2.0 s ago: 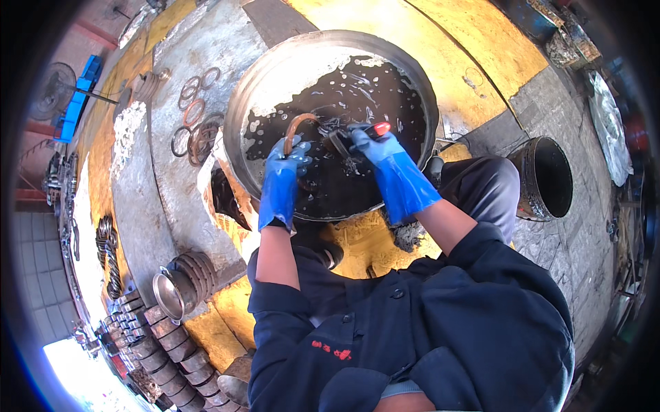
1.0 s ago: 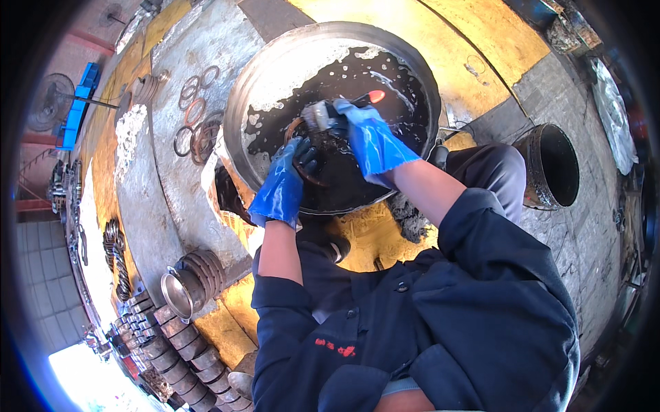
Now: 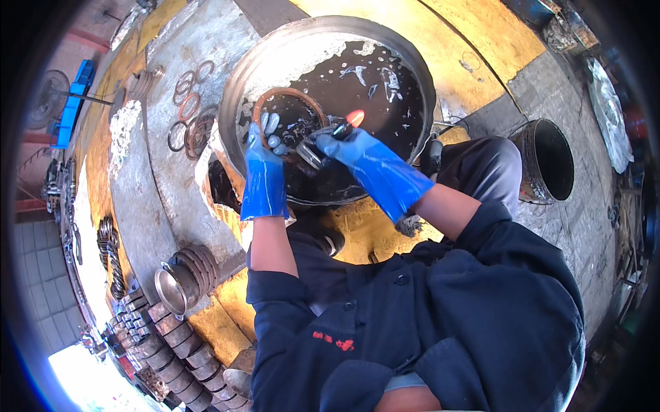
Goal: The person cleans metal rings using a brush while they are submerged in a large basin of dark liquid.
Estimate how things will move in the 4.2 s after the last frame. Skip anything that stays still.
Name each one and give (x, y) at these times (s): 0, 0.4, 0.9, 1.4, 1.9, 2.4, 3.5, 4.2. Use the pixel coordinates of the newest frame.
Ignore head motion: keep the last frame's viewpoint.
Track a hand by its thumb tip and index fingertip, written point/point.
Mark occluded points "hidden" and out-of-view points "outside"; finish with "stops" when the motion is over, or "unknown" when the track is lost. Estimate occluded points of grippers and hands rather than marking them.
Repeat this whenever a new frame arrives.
brush with red-tipped handle: (329, 139) (337, 104) (320, 87) (355, 126) (351, 110) (360, 121) (401, 125) (393, 129)
large copper-colored metal ring: (290, 123) (276, 134) (301, 133) (289, 126) (306, 117) (283, 124) (292, 113) (328, 116)
left hand: (249, 124)/(262, 115) (236, 138)/(250, 125) (263, 128)/(279, 119) (261, 124)/(279, 114) (286, 109)/(304, 104) (278, 110)/(287, 104) (301, 118)/(309, 117) (316, 132)/(326, 135)
right hand: (319, 139)/(316, 137) (336, 105)/(336, 105) (318, 83)/(310, 81) (352, 116)/(346, 119) (343, 108)/(339, 105) (359, 116)/(350, 117) (393, 128)/(388, 117) (389, 132)/(385, 122)

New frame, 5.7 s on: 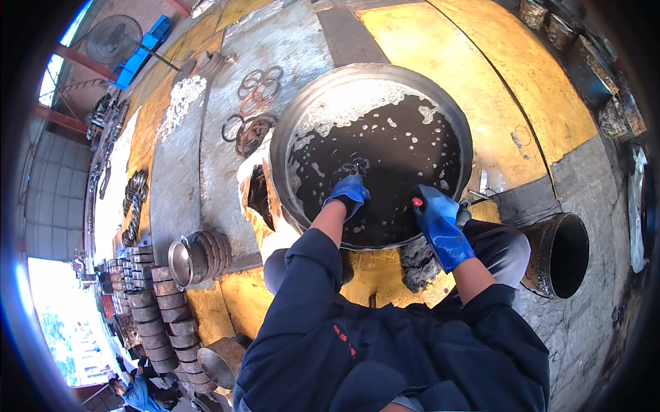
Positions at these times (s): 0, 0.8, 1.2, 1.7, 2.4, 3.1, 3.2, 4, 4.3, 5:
brush with red-tipped handle: (418, 202) (402, 206) (408, 198) (424, 170) (373, 156) (357, 153) (371, 157) (368, 199) (368, 175) (383, 190)
smaller brown metal ring: hidden hidden (369, 181) (353, 166) (345, 180) (339, 177) (330, 179) (326, 180) (333, 184) (333, 181)
left hand: (366, 197)/(360, 179) (351, 183)/(345, 167) (364, 196)/(360, 186) (339, 170)/(340, 165) (333, 181)/(334, 177) (323, 162)/(326, 161) (313, 166)/(317, 164) (315, 161)/(320, 165) (328, 164)/(330, 169) (326, 168)/(325, 163)
right hand: (415, 205)/(420, 187) (403, 207)/(406, 188) (408, 201)/(412, 190) (417, 171)/(414, 164) (364, 153)/(358, 155) (353, 158)/(352, 147) (360, 164)/(360, 155) (362, 201)/(360, 204) (367, 186)/(368, 178) (375, 191)/(372, 190)

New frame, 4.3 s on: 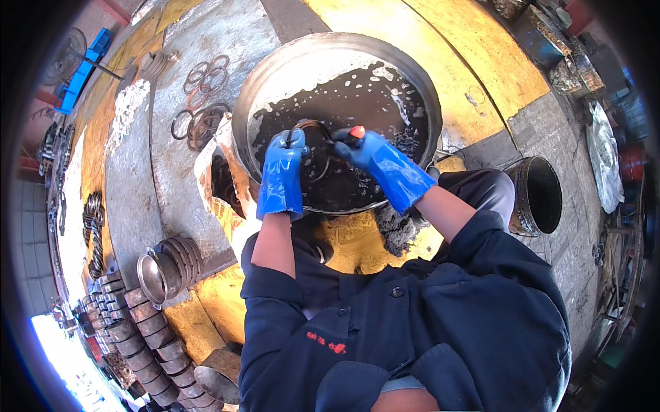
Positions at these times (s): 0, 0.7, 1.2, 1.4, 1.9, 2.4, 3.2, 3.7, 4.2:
brush with red-tipped handle: (343, 138) (360, 151) (329, 124) (357, 130) (373, 142) (362, 146) (340, 115) (364, 144) (315, 140)
smaller brown metal ring: (309, 150) (310, 145) (312, 151) (308, 144) (316, 125) (336, 152) (323, 148) (308, 143) (308, 157)
left hand: (303, 130)/(304, 136) (303, 133)/(299, 130) (299, 130)/(302, 136) (297, 127)/(299, 128) (285, 121)/(293, 118) (323, 142)/(313, 113) (322, 146)/(318, 133) (296, 137)/(295, 130) (302, 141)/(301, 134)
right hand: (344, 148)/(343, 141) (352, 152)/(348, 153) (329, 129)/(325, 116) (344, 133)/(343, 128) (362, 143)/(361, 139) (356, 153)/(357, 148) (332, 123)/(331, 126) (364, 136)/(360, 143) (322, 134)/(313, 125)

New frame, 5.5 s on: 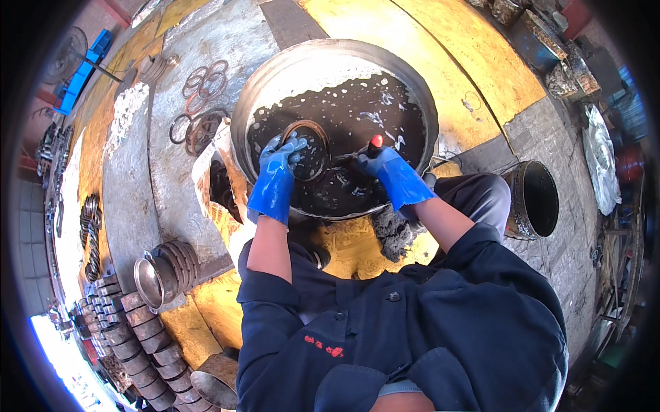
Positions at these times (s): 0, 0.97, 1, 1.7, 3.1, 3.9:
brush with red-tipped handle: (365, 153) (358, 152) (359, 152) (344, 158) (353, 147) (361, 158)
smaller brown metal ring: (305, 150) (299, 142) (300, 139) (336, 163) (303, 156) (304, 151)
left hand: (296, 141)/(294, 134) (288, 135)/(288, 129) (288, 134)/(288, 127) (328, 162)/(330, 145) (305, 144)/(302, 138) (302, 144)/(300, 135)
right hand: (356, 157)/(355, 156) (351, 152)/(348, 154) (351, 150)/(349, 152) (348, 163)/(346, 156) (341, 155)/(343, 147) (355, 162)/(350, 161)

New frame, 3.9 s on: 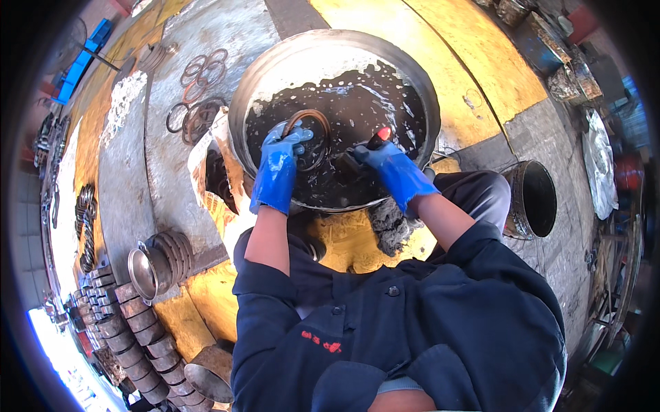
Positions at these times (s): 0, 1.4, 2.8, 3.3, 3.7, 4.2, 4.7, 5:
brush with red-tipped handle: (363, 150) (342, 142) (370, 123) (346, 150) (368, 129) (380, 119) (349, 115) (360, 111)
smaller brown metal ring: (305, 140) (310, 140) (345, 151) (322, 140) (337, 147) (334, 137) (313, 140) (320, 136)
left hand: (304, 133)/(302, 124) (304, 129)/(304, 124) (335, 156)/(340, 149) (325, 146)/(326, 148) (328, 152)/(328, 146) (319, 149)/(320, 139) (302, 146)/(301, 135) (311, 141)/(312, 132)
right hand: (357, 153)/(352, 152) (337, 144)/(332, 131) (362, 127)/(361, 122) (338, 153)/(335, 152) (359, 130)/(355, 129) (372, 119)/(368, 120) (341, 112)/(332, 112) (352, 108)/(344, 113)

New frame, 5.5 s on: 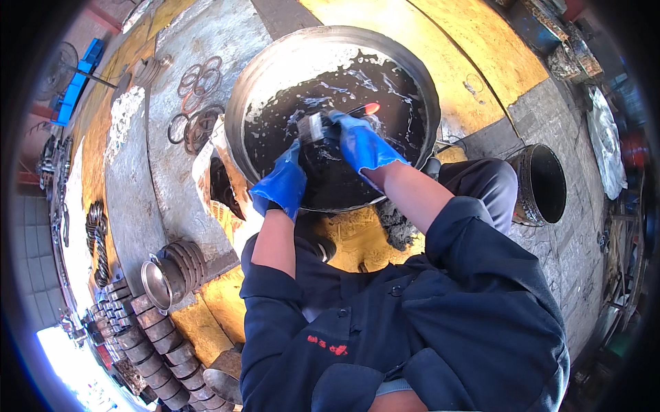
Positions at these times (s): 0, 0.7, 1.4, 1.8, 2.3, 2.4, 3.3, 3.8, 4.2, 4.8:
brush with red-tipped handle: (334, 121) (342, 138) (365, 116) (361, 126) (343, 139) (344, 149) (362, 146) (379, 123) (370, 138) (360, 126)
smaller brown metal ring: (316, 149) (305, 134) (305, 140) (306, 136) (314, 134) (319, 136) (314, 129) (334, 124) (347, 143) (323, 134)
left hand: (297, 161)/(302, 143) (294, 137)/(302, 135) (292, 138)/(295, 136) (295, 128)/(300, 128) (313, 125)/(315, 129) (311, 127)/(315, 131) (303, 124)/(306, 121) (320, 130)/(310, 124) (336, 153)/(335, 141) (313, 126)/(317, 126)
right hand: (338, 116)/(325, 121) (336, 138)/(330, 138) (359, 110)/(351, 115) (361, 115)/(350, 119) (337, 143)/(338, 143) (337, 147)/(336, 153) (361, 143)/(352, 144) (364, 134)/(367, 136) (363, 146)/(364, 138) (350, 135)/(348, 127)

